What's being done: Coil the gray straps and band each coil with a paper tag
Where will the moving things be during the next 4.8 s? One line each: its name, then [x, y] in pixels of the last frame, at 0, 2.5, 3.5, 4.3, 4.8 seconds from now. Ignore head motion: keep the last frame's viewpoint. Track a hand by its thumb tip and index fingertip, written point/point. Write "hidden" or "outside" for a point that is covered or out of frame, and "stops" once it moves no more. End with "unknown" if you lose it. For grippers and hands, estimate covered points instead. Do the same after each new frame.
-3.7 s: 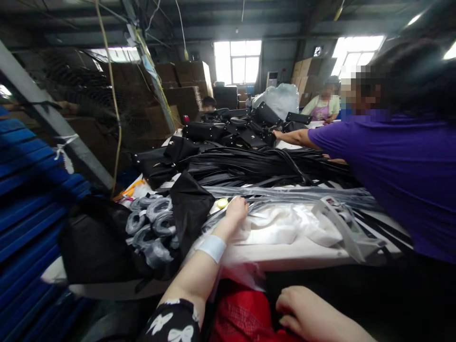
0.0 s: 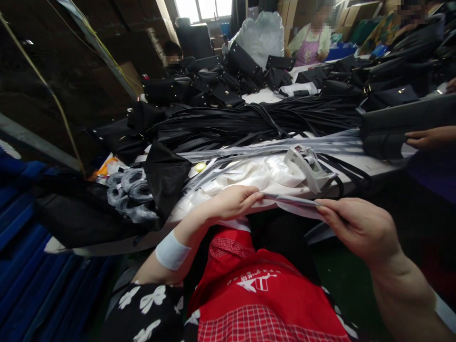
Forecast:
gray plastic-wrapped strap: [294, 204] [304, 232] [269, 209] [268, 204] [255, 209]
left hand: [265, 195]/[261, 205] [302, 200]/[300, 245] unknown
right hand: [321, 212]/[316, 204] [319, 225]/[310, 209] [293, 216]/[292, 225] [276, 213]/[276, 218] [254, 206]/[253, 215]

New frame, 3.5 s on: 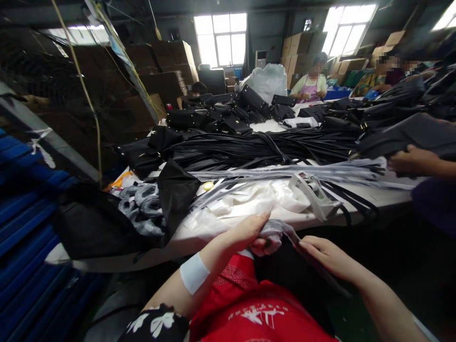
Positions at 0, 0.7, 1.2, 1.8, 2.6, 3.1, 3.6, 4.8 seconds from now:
gray plastic-wrapped strap: [275, 234] [275, 227] [261, 231] [248, 282] [243, 274] [248, 275] [246, 275] [254, 285]
white paper tag: hidden hidden hidden hidden [246, 207] [247, 205] [251, 200] [273, 294]
right hand: [300, 242]/[299, 253] [283, 237]/[282, 243] [261, 228]/[259, 238] [246, 210]/[245, 212] [253, 214]/[253, 212] [253, 212]/[255, 214] [260, 204]/[259, 205] [265, 290]/[274, 298]

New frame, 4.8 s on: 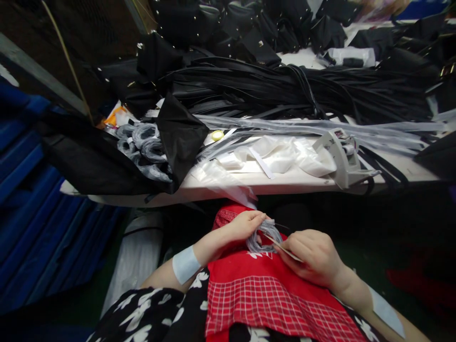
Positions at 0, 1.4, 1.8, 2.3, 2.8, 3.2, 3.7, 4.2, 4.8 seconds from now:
gray plastic-wrapped strap: [264, 237] [270, 246] [269, 246] [268, 243] [268, 245] [270, 248] [266, 246] [276, 227] [282, 220]
white paper tag: [286, 252] [272, 226] [273, 229] [269, 228] [267, 232] [271, 239] [268, 241] [275, 223] [285, 213]
left hand: [270, 216]/[273, 225] [275, 225]/[275, 234] [275, 224]/[268, 236] [274, 220]/[266, 232] [273, 225]/[264, 219] [276, 230]/[267, 222] [280, 236]/[273, 231] [290, 241]/[283, 223] [292, 205]/[284, 203]
right hand: [279, 247]/[286, 254] [269, 220]/[272, 232] [268, 216]/[273, 227] [268, 212]/[272, 224] [268, 223]/[268, 224] [273, 231]/[274, 228] [279, 239]/[270, 233] [290, 228]/[283, 228] [306, 218]/[295, 210]

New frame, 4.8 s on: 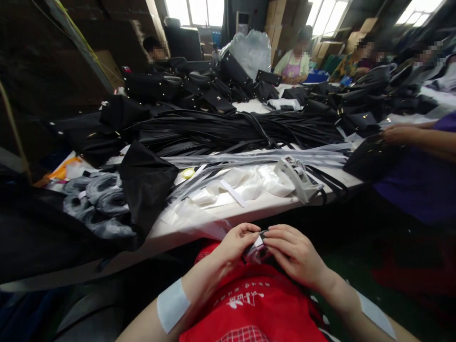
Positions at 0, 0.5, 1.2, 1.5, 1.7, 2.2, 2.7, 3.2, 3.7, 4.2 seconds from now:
gray plastic-wrapped strap: [257, 251] [258, 249] [263, 247] [267, 229] [269, 225] [261, 221] [257, 216] [259, 220] [119, 201] [65, 185]
white paper tag: [259, 242] [253, 240] [261, 240] [265, 232] [267, 229] [261, 227] [259, 221] [260, 226] [132, 216] hidden
left hand: [262, 233]/[258, 231] [255, 233]/[253, 232] [263, 234]/[260, 232] [268, 226]/[265, 225] [266, 224]/[266, 221] [257, 222]/[260, 217] [256, 221]/[260, 215] [258, 227]/[263, 219] [151, 210]/[148, 199] [117, 174]/[109, 165]
right hand: [277, 242]/[267, 237] [314, 182]/[313, 186] [323, 197]/[324, 203] [299, 211]/[296, 218] [273, 228]/[270, 238] [263, 228]/[262, 239] [259, 231]/[263, 241] [255, 227]/[259, 236] unknown

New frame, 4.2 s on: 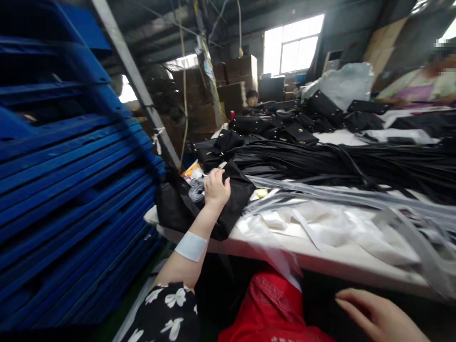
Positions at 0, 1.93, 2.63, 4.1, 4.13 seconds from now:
gray plastic-wrapped strap: [212, 182] [206, 190] stops
gray plastic-wrapped strap: hidden outside outside [417, 300] [403, 287]
left hand: [229, 182]/[226, 175] [374, 337]/outside outside [422, 279]/[449, 314] [410, 270]/[430, 292]

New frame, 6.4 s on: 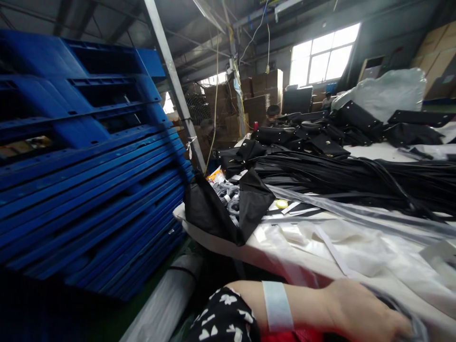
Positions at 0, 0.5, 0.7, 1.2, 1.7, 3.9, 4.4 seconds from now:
gray plastic-wrapped strap: [406, 318] [409, 325] [392, 296] [400, 302] [405, 326] hidden outside
white paper tag: [333, 251] [333, 251] [333, 251] [333, 251] [333, 251] [325, 238] [344, 243]
left hand: outside [381, 274]/[409, 338] [356, 248]/[396, 299] [442, 335]/[399, 312] [417, 292]/outside unknown

